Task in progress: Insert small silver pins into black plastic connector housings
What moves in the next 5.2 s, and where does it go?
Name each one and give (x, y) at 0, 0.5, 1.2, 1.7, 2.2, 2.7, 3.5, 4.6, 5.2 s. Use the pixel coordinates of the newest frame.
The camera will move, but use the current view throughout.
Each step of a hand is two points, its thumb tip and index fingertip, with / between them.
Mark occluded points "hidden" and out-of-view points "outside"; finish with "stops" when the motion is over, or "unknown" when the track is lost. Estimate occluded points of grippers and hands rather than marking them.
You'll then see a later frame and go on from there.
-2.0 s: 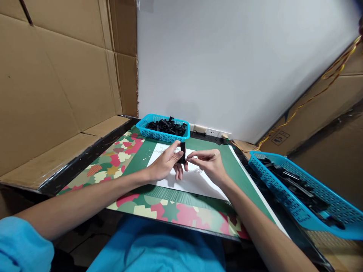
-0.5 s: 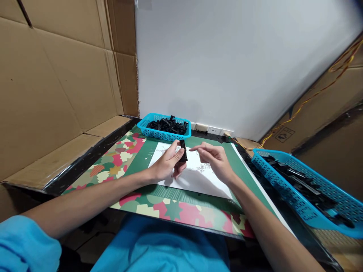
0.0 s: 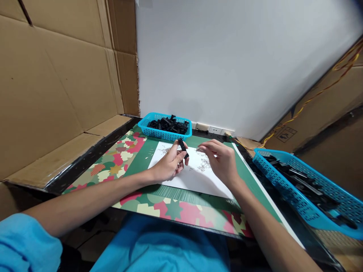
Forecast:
small silver pin: (197, 150) (191, 153) (186, 155) (186, 155) (188, 157) (191, 159) (190, 159) (196, 145) (192, 153)
left hand: (189, 151)/(186, 150) (188, 150)/(187, 152) (185, 151)/(183, 153) (185, 151)/(182, 153) (190, 154)/(187, 155) (189, 155)/(189, 157) (189, 156)/(189, 158) (188, 153)/(186, 155) (188, 151)/(186, 153)
right hand: (202, 147)/(198, 150) (198, 149)/(196, 152) (191, 152)/(187, 155) (191, 152)/(187, 158) (204, 143)/(199, 153) (194, 159)/(195, 164) (194, 160)/(194, 165) (199, 149)/(200, 155) (201, 144)/(200, 147)

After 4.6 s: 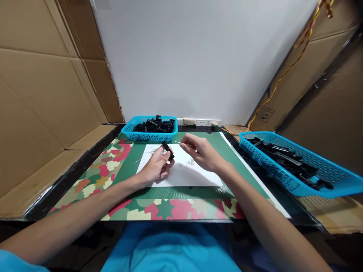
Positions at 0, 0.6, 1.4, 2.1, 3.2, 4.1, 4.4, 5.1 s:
black plastic connector housing: (168, 150) (167, 150) (166, 150) (169, 151) (166, 154) (159, 150) (158, 149) (151, 146)
small silver pin: (178, 142) (174, 151) (172, 153) hidden hidden hidden hidden hidden
left hand: (172, 151)/(172, 153) (170, 149)/(171, 151) (170, 149)/(170, 151) (172, 151)/(173, 152) (174, 151)/(174, 155) (167, 146)/(168, 146) (166, 144)/(166, 146) (157, 142)/(157, 143)
right hand: (181, 145)/(183, 150) (179, 140)/(182, 143) (176, 144)/(179, 146) (192, 132)/(193, 138) (184, 161)/(183, 163) (183, 161)/(181, 164) (172, 159)/(172, 160) (168, 157)/(166, 158)

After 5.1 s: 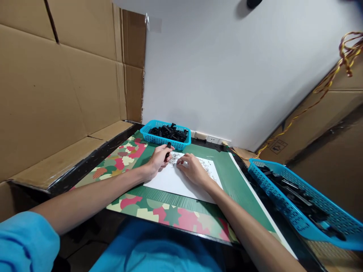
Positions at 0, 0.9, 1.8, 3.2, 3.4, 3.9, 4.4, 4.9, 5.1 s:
black plastic connector housing: (168, 150) (170, 153) (169, 151) (170, 153) (170, 153) (172, 154) (173, 152) stops
left hand: (174, 148)/(173, 149) (174, 151)/(174, 151) (173, 150)/(174, 150) (175, 152)/(176, 152) (176, 152)/(177, 153) (177, 154)/(178, 154) (180, 154)/(179, 154) (183, 154)/(180, 157) (183, 154)/(178, 157)
right hand: (179, 164)/(177, 165) (177, 165)/(176, 166) (180, 163)/(177, 165) (182, 166)/(181, 167) (183, 165)/(182, 167) (184, 166)/(183, 167) (183, 157)/(185, 161) (183, 152)/(185, 156) (182, 154)/(183, 157)

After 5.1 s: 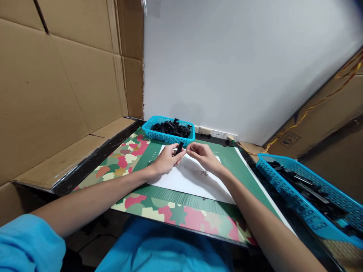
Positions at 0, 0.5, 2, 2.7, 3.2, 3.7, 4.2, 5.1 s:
black plastic connector housing: (179, 149) (179, 152) (180, 157) (181, 157) (183, 161) stops
left hand: (188, 151)/(182, 154) (187, 154)/(181, 159) (184, 151)/(179, 159) (184, 152)/(186, 159) (188, 154)/(185, 162) (187, 155)/(181, 162) stops
right hand: (187, 151)/(188, 153) (187, 155)/(188, 159) (191, 152)/(188, 156) (194, 143)/(186, 145) (194, 140)/(184, 145) (193, 140)/(185, 145) (193, 141)/(186, 147) (194, 142)/(188, 149)

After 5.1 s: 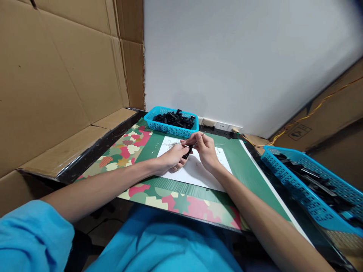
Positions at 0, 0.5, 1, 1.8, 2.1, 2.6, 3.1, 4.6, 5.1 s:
black plastic connector housing: (187, 152) (188, 152) (180, 142) (171, 134) (172, 134) (175, 139) (184, 145) hidden hidden
left hand: (191, 146)/(185, 154) (192, 146)/(184, 154) (182, 136)/(183, 142) (173, 128)/(175, 132) (173, 129)/(176, 133) (179, 134)/(182, 139) (186, 140)/(190, 148) (251, 126)/(252, 126) (197, 125)/(197, 122)
right hand: (199, 133)/(192, 140) (197, 133)/(191, 141) (213, 129)/(204, 137) (216, 137)/(206, 139) (208, 130)/(199, 133) (191, 142)/(191, 145) (196, 140)/(192, 137) (196, 142)/(198, 136) (206, 142)/(203, 147)

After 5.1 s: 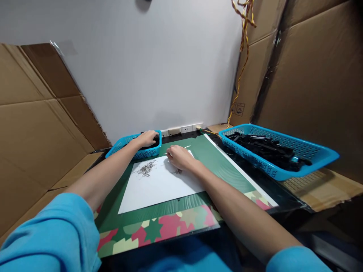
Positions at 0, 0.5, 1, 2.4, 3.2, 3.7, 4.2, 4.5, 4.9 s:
black plastic connector housing: hidden (150, 132) (156, 167) (151, 157) (152, 158) (149, 158) (148, 159) (149, 155) (148, 152)
left hand: (160, 141)/(160, 138) (153, 131)/(153, 128) (158, 158)/(160, 155) (155, 156)/(156, 154) (156, 159)/(152, 163) (155, 158)/(154, 161) (155, 157)/(154, 159) (156, 164)/(154, 156) (152, 160)/(153, 154)
right hand: (170, 154)/(170, 159) (169, 146)/(169, 152) (177, 153)/(175, 155) (158, 157)/(158, 157) (158, 159)/(157, 158) (157, 158)/(157, 157) (154, 157)/(158, 159) (155, 157)/(157, 159) (154, 162)/(153, 165)

